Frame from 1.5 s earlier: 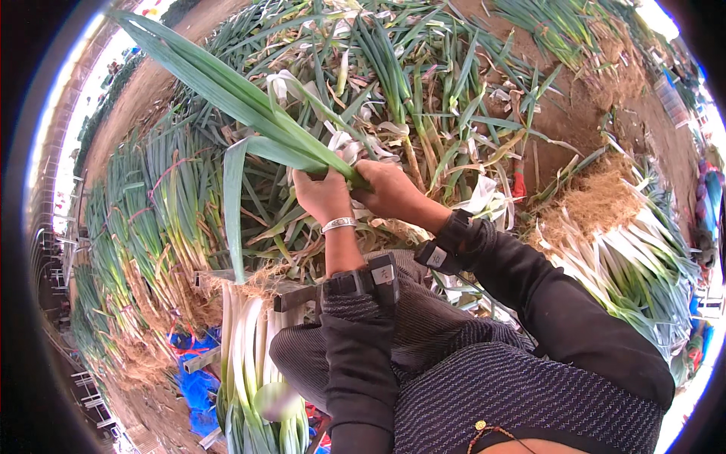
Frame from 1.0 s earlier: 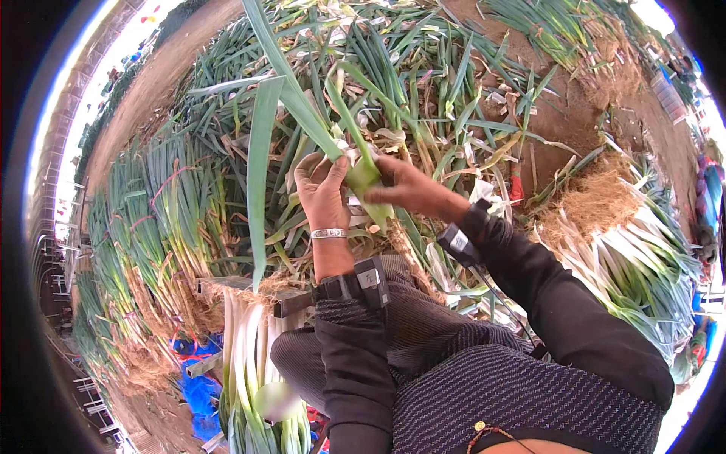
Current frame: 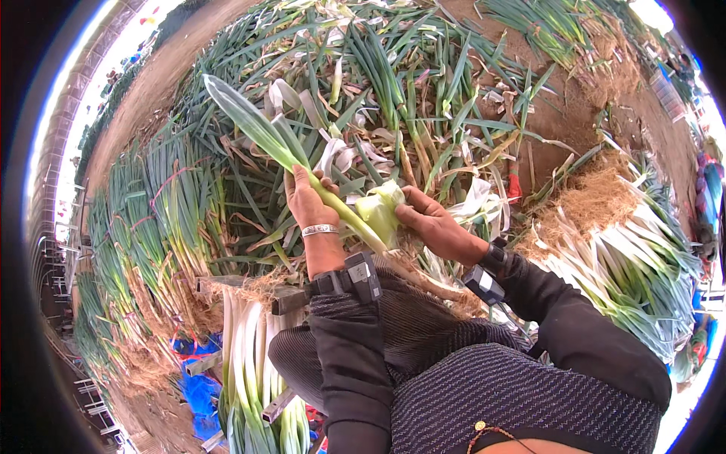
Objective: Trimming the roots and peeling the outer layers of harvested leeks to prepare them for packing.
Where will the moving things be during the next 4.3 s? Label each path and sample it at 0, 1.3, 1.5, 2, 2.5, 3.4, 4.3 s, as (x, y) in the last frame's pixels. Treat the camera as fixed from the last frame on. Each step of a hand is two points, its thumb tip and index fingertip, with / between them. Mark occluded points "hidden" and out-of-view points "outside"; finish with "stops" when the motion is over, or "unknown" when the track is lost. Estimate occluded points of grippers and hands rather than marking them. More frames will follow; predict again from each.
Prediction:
leek with bushy roots: (346, 213) (266, 234) (258, 244) (231, 299) (232, 354) (231, 353) (253, 355)
leek outer sheath with long leaf: (382, 208) (499, 157) (509, 97) (481, 147) stops
left hand: (296, 165)/(300, 163) (180, 209)/(198, 201) (166, 217)/(183, 209) (123, 291)/(128, 261) (129, 391)/(139, 361) (148, 387)/(135, 364) (153, 387)/(138, 348)
right hand: (395, 211)/(383, 198) (539, 166)/(528, 151) (536, 103)/(534, 94) (358, 298)/(352, 280) (361, 314)/(354, 311) (475, 196)/(455, 183) (358, 325)/(355, 315)

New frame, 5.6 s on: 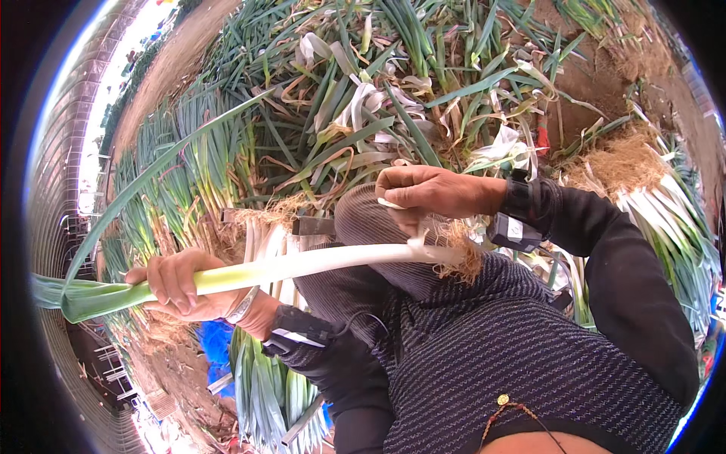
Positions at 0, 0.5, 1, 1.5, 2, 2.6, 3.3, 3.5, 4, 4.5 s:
leek with bushy roots: (255, 274) (236, 270) (235, 255) (213, 280) (210, 313) (267, 325) (266, 313) stops
left hand: (141, 297)/(130, 277) (149, 309)/(140, 287) (150, 294)/(149, 263) (154, 345)/(149, 325) (168, 387)/(158, 356) (259, 407)/(256, 397) (296, 363)/(284, 362) (303, 360)/(289, 354) (307, 356)/(296, 348) (311, 361)/(290, 348)
right hand: (387, 196)/(386, 209) (496, 177)/(490, 181) (401, 242)/(365, 215) (489, 104)/(479, 75) (285, 236)/(256, 237) (293, 250)/(280, 253) (312, 245)/(311, 246) (311, 246)/(312, 244) (309, 245)/(310, 240) (335, 181)/(326, 173)

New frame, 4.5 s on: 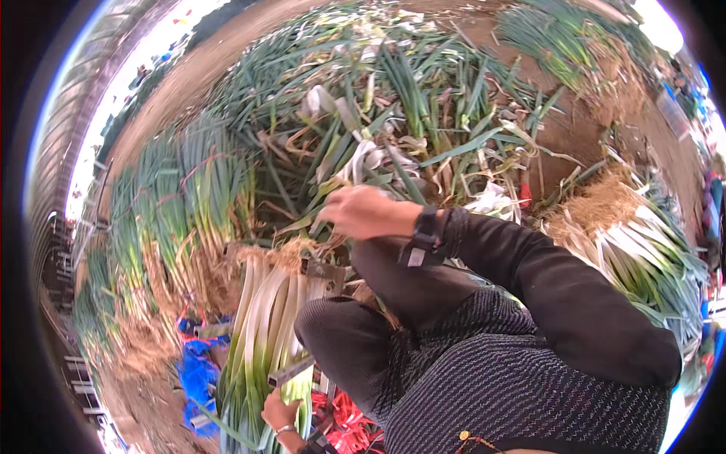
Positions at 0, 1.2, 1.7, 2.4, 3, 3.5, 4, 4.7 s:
leek with thin roots: (420, 136) (416, 135) (417, 109) (421, 105) (393, 159) (383, 161) (384, 168) (357, 183)
pale green leek outer layer: hidden hidden hidden hidden hidden hidden (364, 211) (418, 223)
left hand: (302, 403)/(279, 389) (371, 219)/(365, 205) (370, 220)/(363, 206) (348, 142)/(360, 143) (367, 153)/(361, 151) (359, 151)/(347, 146) (357, 155)/(337, 155) (303, 158)/(290, 167)
right hand: (343, 225)/(336, 217) (434, 198)/(437, 197) (422, 158)/(414, 160) (458, 226)/(437, 207) (390, 188)/(381, 178) (380, 188)/(380, 170) (395, 219)/(392, 195) (434, 208)/(426, 197)

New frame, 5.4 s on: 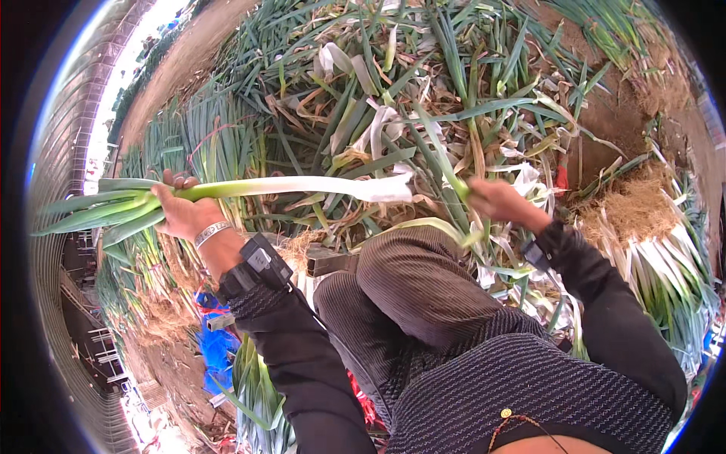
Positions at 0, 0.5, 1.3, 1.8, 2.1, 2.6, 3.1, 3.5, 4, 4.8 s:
leek with thin roots: (250, 186) (235, 211) (218, 222) (199, 253) (186, 271) (184, 373) (234, 345) (241, 333) (249, 330) (253, 319)
pale green leek outer layer: (458, 186) (414, 130) stops
left hand: (153, 184)/(152, 194) (157, 206)/(155, 212) (142, 237)/(146, 235) (129, 276)/(133, 259) (128, 305)/(127, 289) (158, 398)/(152, 390) (220, 385)/(219, 376) (237, 365)/(245, 363) (256, 409)/(257, 422) (254, 335)/(240, 327)
right hand: (471, 201)/(472, 185) (382, 228)/(359, 198) (367, 209)/(349, 152) (465, 180)/(459, 170) (405, 179)/(393, 147) (261, 292)/(230, 288) (259, 255)/(251, 258) (266, 241)/(259, 243) (266, 242)/(260, 242) (274, 244)/(267, 243)

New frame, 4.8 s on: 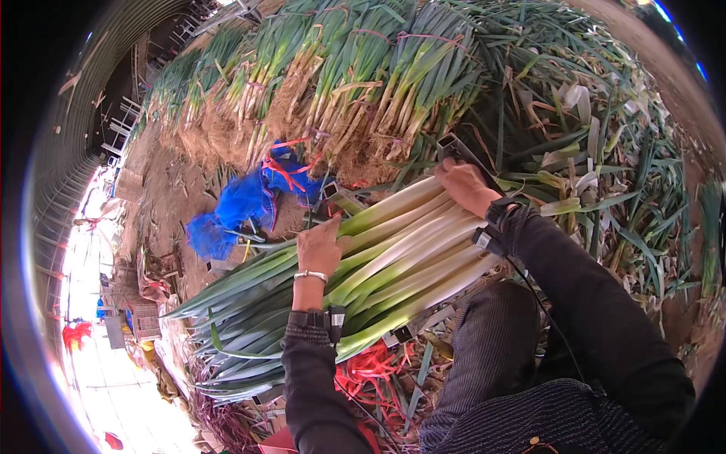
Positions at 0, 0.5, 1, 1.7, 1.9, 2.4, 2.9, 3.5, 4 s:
leek with thin roots: (357, 222) (363, 211) (357, 221) (331, 214) (331, 214) (348, 225) (346, 229) stops
left hand: (344, 238)/(334, 216) (335, 234)/(331, 219) (330, 245)/(324, 223) (303, 245)/(300, 226) (292, 237)/(290, 225) (324, 254)/(315, 231) (324, 250)/(309, 228) (319, 245)/(303, 230) (307, 263)/(287, 244)
right hand: (451, 181)/(442, 173) (445, 172)/(443, 166) (446, 172)/(443, 168) (432, 177)/(421, 165) (429, 184)/(419, 174) (429, 185)/(421, 177) (431, 186)/(427, 183) stops

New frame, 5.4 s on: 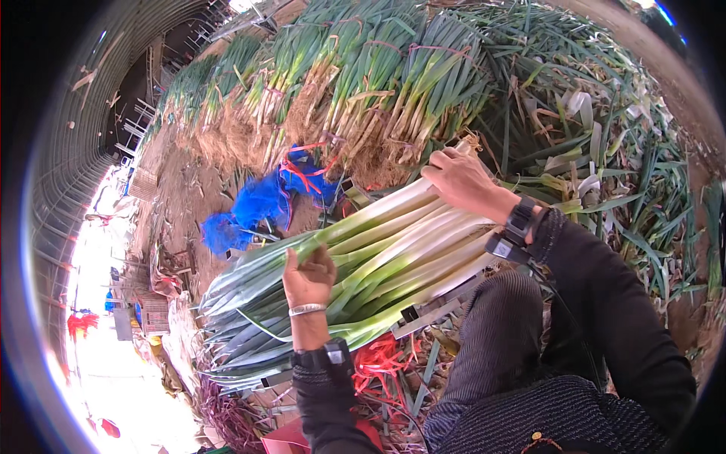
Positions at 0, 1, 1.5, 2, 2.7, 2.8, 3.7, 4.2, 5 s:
leek with thin roots: (346, 226) (415, 258) (454, 265) (454, 253) (457, 242) (452, 239) (419, 265) (426, 267) (426, 260)
bent green leek leaf: hidden (370, 171) (427, 169) (518, 202) hidden hidden hidden hidden hidden
left hand: (296, 247)/(313, 247) (375, 197)/(375, 181) (424, 196)/(425, 179) (444, 190)/(439, 178) (362, 168)/(402, 157) (348, 166)/(383, 152) (349, 207)/(333, 189) (356, 198)/(311, 193) (376, 187)/(321, 182)
right hand: (437, 184)/(436, 178) (417, 259)/(418, 229) (456, 268)/(449, 235) (545, 316)/(544, 281) (482, 301)/(495, 275) (480, 291)/(495, 268) (473, 290)/(486, 278) (504, 294)/(515, 288) (467, 292)/(480, 281)

